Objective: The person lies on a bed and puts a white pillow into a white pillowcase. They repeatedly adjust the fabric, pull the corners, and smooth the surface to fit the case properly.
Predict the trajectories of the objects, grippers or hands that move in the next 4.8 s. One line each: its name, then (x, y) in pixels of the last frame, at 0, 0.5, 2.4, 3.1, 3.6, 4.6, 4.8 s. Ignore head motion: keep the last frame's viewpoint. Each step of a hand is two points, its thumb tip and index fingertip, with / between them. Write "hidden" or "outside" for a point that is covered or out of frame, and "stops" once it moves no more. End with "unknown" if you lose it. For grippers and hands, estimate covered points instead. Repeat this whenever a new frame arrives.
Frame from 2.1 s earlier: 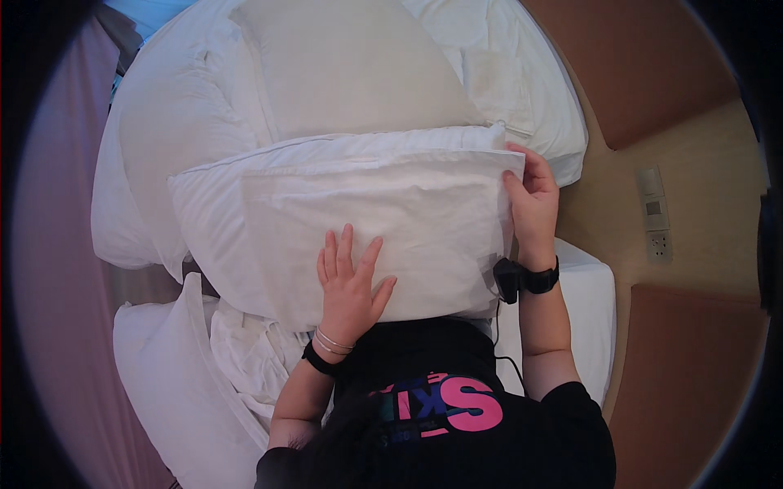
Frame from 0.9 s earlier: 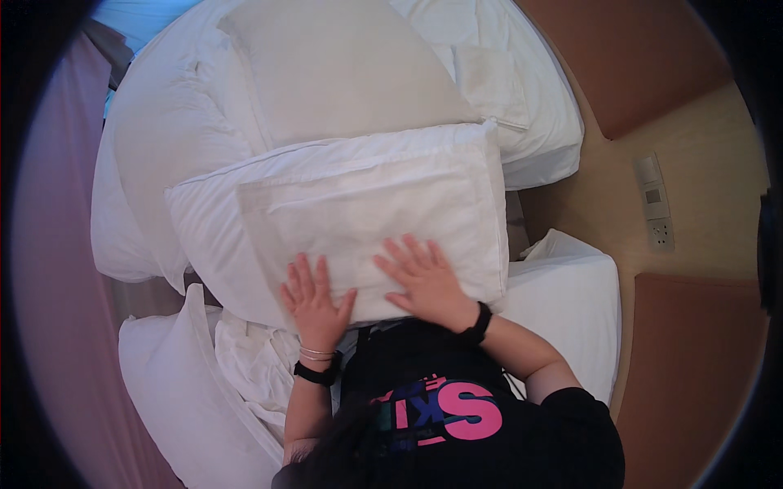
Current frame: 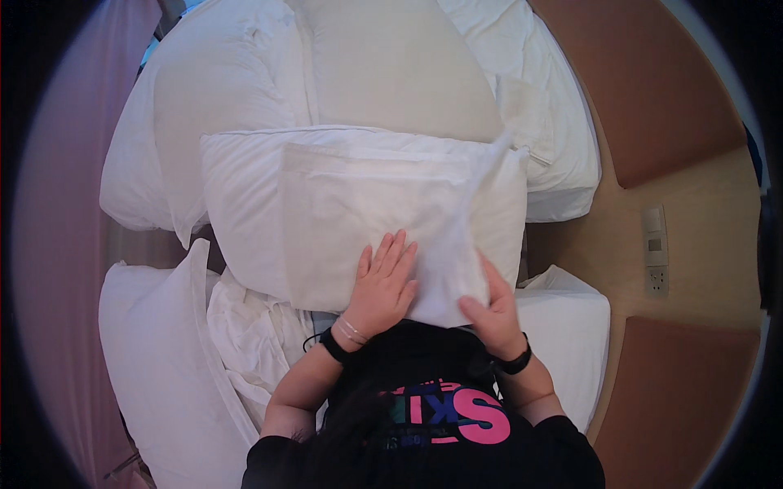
flat folded white pillowcase: (382, 226) (340, 219) (389, 231) (389, 259) (415, 238) (441, 243) (507, 226)
left hand: (414, 283)/(408, 244) (303, 281)/(311, 278) (289, 252)/(283, 228) (271, 206)/(317, 177) (328, 210)/(320, 199) (403, 294)/(400, 268) (466, 264)/(461, 229)
right hand: (458, 301)/(462, 248) (315, 316)/(301, 283) (457, 248)/(447, 213) (443, 329)/(452, 310) (458, 308)/(451, 287) (477, 256)/(471, 234) (538, 244)/(536, 219)

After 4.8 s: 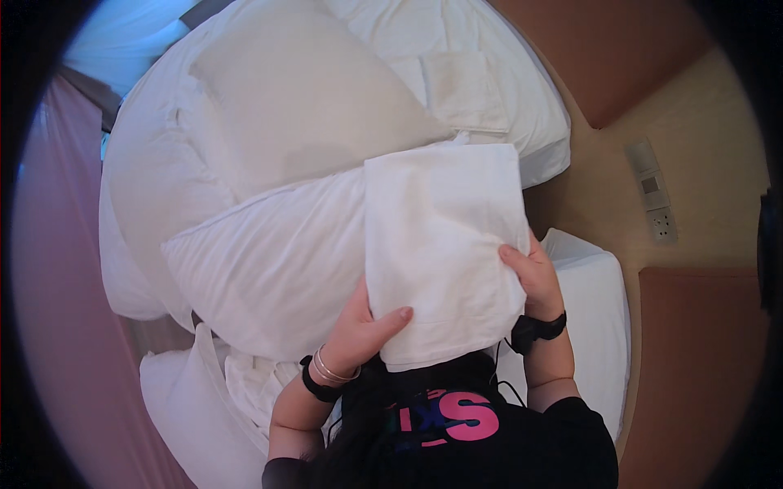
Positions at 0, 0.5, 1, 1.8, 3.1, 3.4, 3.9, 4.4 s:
flat folded white pillowcase: (443, 251) (484, 101) (461, 87) stops
white pillow with piped edge: (324, 257) (324, 257) (324, 257) (351, 253) (321, 267) (352, 276) (393, 234) (393, 234)
crumpled white pillowcase: (257, 385) hidden hidden hidden (174, 306) (177, 281) (257, 205) (194, 193)
left hand: (409, 305)/(401, 262) (457, 123)/(449, 105) (442, 137)/(441, 136) (238, 220)/(247, 208) (135, 366)/(133, 320) (115, 328)/(122, 274) (151, 219)/(178, 176) (88, 233)/(102, 204)
right hand: (498, 246)/(491, 215) (523, 112)/(517, 99) (494, 130)/(497, 124) (465, 201)/(468, 186) (314, 216)/(327, 176) (375, 212)/(390, 205) (341, 214)/(331, 183) (339, 21)/outside

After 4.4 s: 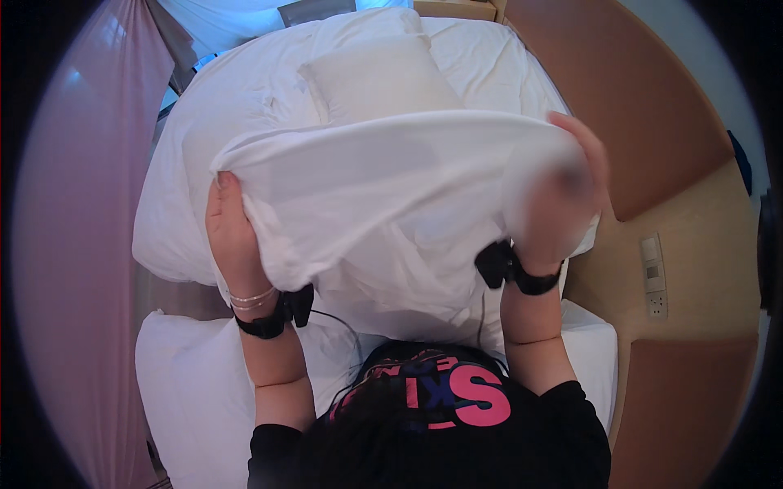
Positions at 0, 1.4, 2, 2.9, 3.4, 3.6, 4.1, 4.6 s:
white pillow with piped edge: (434, 287) (434, 287) (434, 287) (507, 294) (470, 271) (444, 262) (472, 263) (470, 260)
crumpled white pillowcase: (385, 196) (384, 222) (386, 217) (364, 167) (338, 191) (330, 185) (346, 193) (323, 212)
left hand: (228, 174)/(248, 156) (282, 283)/(288, 273) (376, 270)/(334, 237) (172, 149)/(179, 129) (306, 255)/(311, 246) (301, 253)/(298, 241) (310, 201)/(312, 183) (310, 212)/(288, 178)
right hand: (537, 149)/(542, 120) (456, 244)/(445, 221) (439, 209)/(452, 180) (506, 295)/(514, 275) (434, 293)/(431, 253) (366, 268)/(358, 212) (387, 301)/(377, 275) (389, 311)/(376, 283)

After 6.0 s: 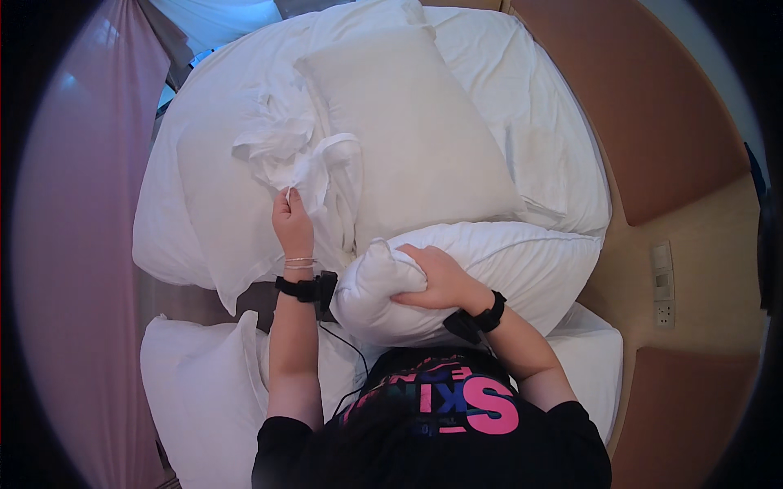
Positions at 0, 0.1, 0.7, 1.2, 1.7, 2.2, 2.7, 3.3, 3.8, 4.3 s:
white pillow with piped edge: (471, 279) (471, 280) (474, 268) (481, 265) (468, 274) (459, 274) (459, 269) (460, 261) (455, 232) (455, 241)
crumpled white pillowcase: (303, 171) (309, 177) (350, 214) (373, 232) (386, 223) (391, 223) (369, 244) (355, 229) (369, 193) (353, 223)
left hand: (295, 191)/(300, 190) (292, 197)/(302, 196) (360, 267)/(344, 236) (444, 312)/(459, 304) (386, 290)/(368, 265) (353, 299)/(352, 293) (334, 312)/(327, 303) (336, 315)/(330, 301) (333, 309)/(330, 300) (371, 313)/(364, 300)
right hand: (397, 298)/(392, 259) (391, 294)/(383, 257) (382, 242)/(381, 204) (399, 267)/(395, 228) (415, 241)/(420, 198) (441, 210)/(440, 186) (405, 265)/(402, 228) (347, 309)/(338, 294) (372, 290)/(354, 277) (340, 283)/(330, 274)

